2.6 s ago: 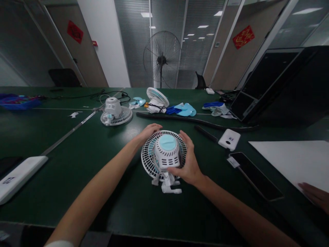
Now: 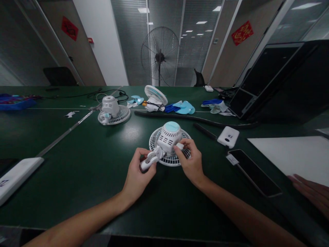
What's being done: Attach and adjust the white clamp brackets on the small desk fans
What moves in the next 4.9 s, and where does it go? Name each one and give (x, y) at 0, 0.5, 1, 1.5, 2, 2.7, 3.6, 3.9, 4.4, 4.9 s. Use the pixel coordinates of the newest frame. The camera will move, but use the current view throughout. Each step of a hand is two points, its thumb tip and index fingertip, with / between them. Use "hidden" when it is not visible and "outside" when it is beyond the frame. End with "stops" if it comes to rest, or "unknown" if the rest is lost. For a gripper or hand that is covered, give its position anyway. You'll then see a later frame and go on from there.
white forked clamp bracket: (149, 161) (148, 158) (152, 156) (157, 157) (158, 157) (159, 158) (161, 161) (160, 156) (160, 157) (157, 157)
white knob screw: (179, 146) (177, 148) (170, 154) (169, 155) (167, 154) (167, 155) (166, 157) (166, 154) (168, 155) (166, 157)
left hand: (155, 162)/(152, 157) (156, 158)/(150, 151) (156, 157)/(154, 149) (157, 159)/(156, 151) (156, 159)/(157, 150) (156, 157)/(159, 150) (162, 162)/(161, 151) (159, 159)/(159, 150) (162, 164)/(159, 154) (162, 160)/(159, 157)
right hand: (176, 148)/(179, 145) (174, 151)/(175, 148) (169, 160)/(172, 154) (168, 160)/(172, 159) (170, 159)/(169, 158) (168, 160)/(167, 157) (171, 158)/(164, 155) (172, 160)/(164, 153) (170, 160)/(167, 153) (166, 155)/(168, 159)

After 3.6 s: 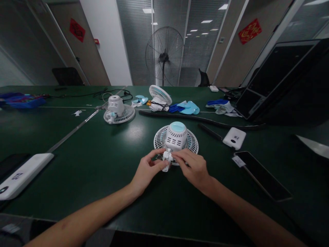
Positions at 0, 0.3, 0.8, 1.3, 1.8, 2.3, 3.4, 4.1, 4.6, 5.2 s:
white forked clamp bracket: (166, 160) (165, 156) (165, 156) (163, 156) (162, 155) (161, 155) (161, 155) stops
left hand: (168, 161)/(166, 150) (165, 158)/(164, 149) (168, 164)/(164, 153) (168, 160)/(164, 156) (166, 159)/(162, 155) (166, 159)/(162, 154) (166, 158)/(163, 153) (166, 157)/(162, 153) (165, 156)/(162, 153) (163, 156)/(160, 153)
right hand: (176, 157)/(170, 155) (177, 159)/(170, 152) (175, 159)/(173, 153) (172, 154)/(173, 158) (171, 158)/(171, 158) (174, 161)/(169, 154) (170, 156)/(170, 162) (170, 156)/(170, 162) (173, 160)/(167, 156) (170, 158)/(167, 157)

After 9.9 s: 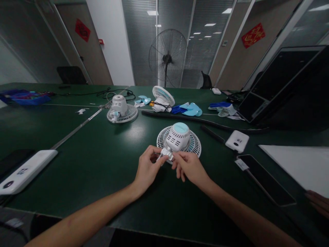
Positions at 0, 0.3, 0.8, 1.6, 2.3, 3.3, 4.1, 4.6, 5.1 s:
white desk fan with light blue cap: (178, 141) (179, 141) (178, 141) (179, 141) (179, 141) (179, 141) (180, 141) (133, 148) (84, 123)
white forked clamp bracket: (164, 154) (165, 153) (164, 153) (164, 154) (165, 154) (164, 153) (165, 153) (107, 164) (68, 131)
left hand: (167, 157)/(164, 154) (167, 156)/(165, 153) (167, 156)/(165, 153) (167, 156)/(165, 154) (166, 156)/(165, 154) (167, 155)/(165, 154) (168, 158)/(169, 148) (116, 162)/(116, 157) (79, 130)/(72, 128)
right hand: (173, 155)/(171, 163) (174, 162)/(170, 155) (172, 160)/(171, 157) (172, 160)/(171, 163) (172, 154)/(168, 163) (172, 155)/(168, 164) (173, 154)/(173, 168) (188, 150)/(186, 160) (181, 153)/(181, 164)

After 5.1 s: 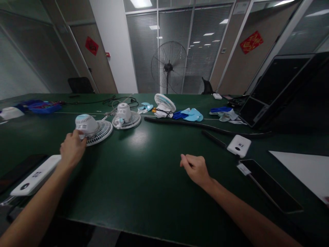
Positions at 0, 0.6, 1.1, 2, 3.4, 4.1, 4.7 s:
white desk fan without cap: (126, 117) (128, 116) (127, 115) (158, 143) (178, 151) stops
white forked clamp bracket: hidden hidden (124, 130) (124, 130) (154, 166) (149, 155) (150, 166)
light blue knob screw: (121, 121) (121, 121) (121, 121) (121, 121) hidden (151, 188) hidden
left hand: (88, 136)/(82, 134) (121, 122)/(121, 117) (124, 119)/(121, 117) (157, 155)/(156, 156) (160, 162)/(158, 169) (151, 154)/(148, 150) (157, 169)/(155, 163)
right hand: (181, 157)/(182, 167) (180, 158)/(181, 169) (178, 159)/(179, 169) (183, 160)/(182, 171) (168, 198)/(167, 193) (157, 199)/(151, 194) (185, 175)/(179, 170)

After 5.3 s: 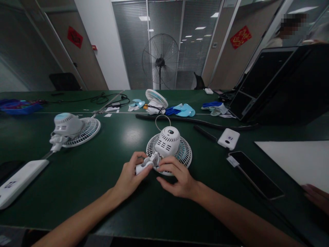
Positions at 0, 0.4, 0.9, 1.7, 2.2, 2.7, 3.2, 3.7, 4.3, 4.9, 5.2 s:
white forked clamp bracket: (144, 165) (149, 165) (150, 164) (151, 162) (152, 163) (153, 167) (156, 168) (158, 168) (156, 167) (150, 164) (150, 164)
left hand: (150, 167)/(147, 159) (152, 172)/(150, 156) (154, 170)/(153, 159) (152, 165)/(151, 160) (149, 164)/(152, 163) (154, 175)/(156, 160) (157, 180)/(155, 166) (159, 182)/(156, 167) (158, 181)/(156, 164) (157, 169)/(153, 165) (157, 169)/(153, 165)
right hand: (161, 178)/(158, 171) (163, 172)/(159, 168) (166, 171)/(163, 170) (169, 166)/(164, 167) (166, 168)/(160, 166) (168, 166)/(162, 163) (168, 168)/(165, 164) (169, 170)/(167, 162) (165, 171)/(165, 165) (163, 169)/(161, 168) (159, 168)/(160, 173)

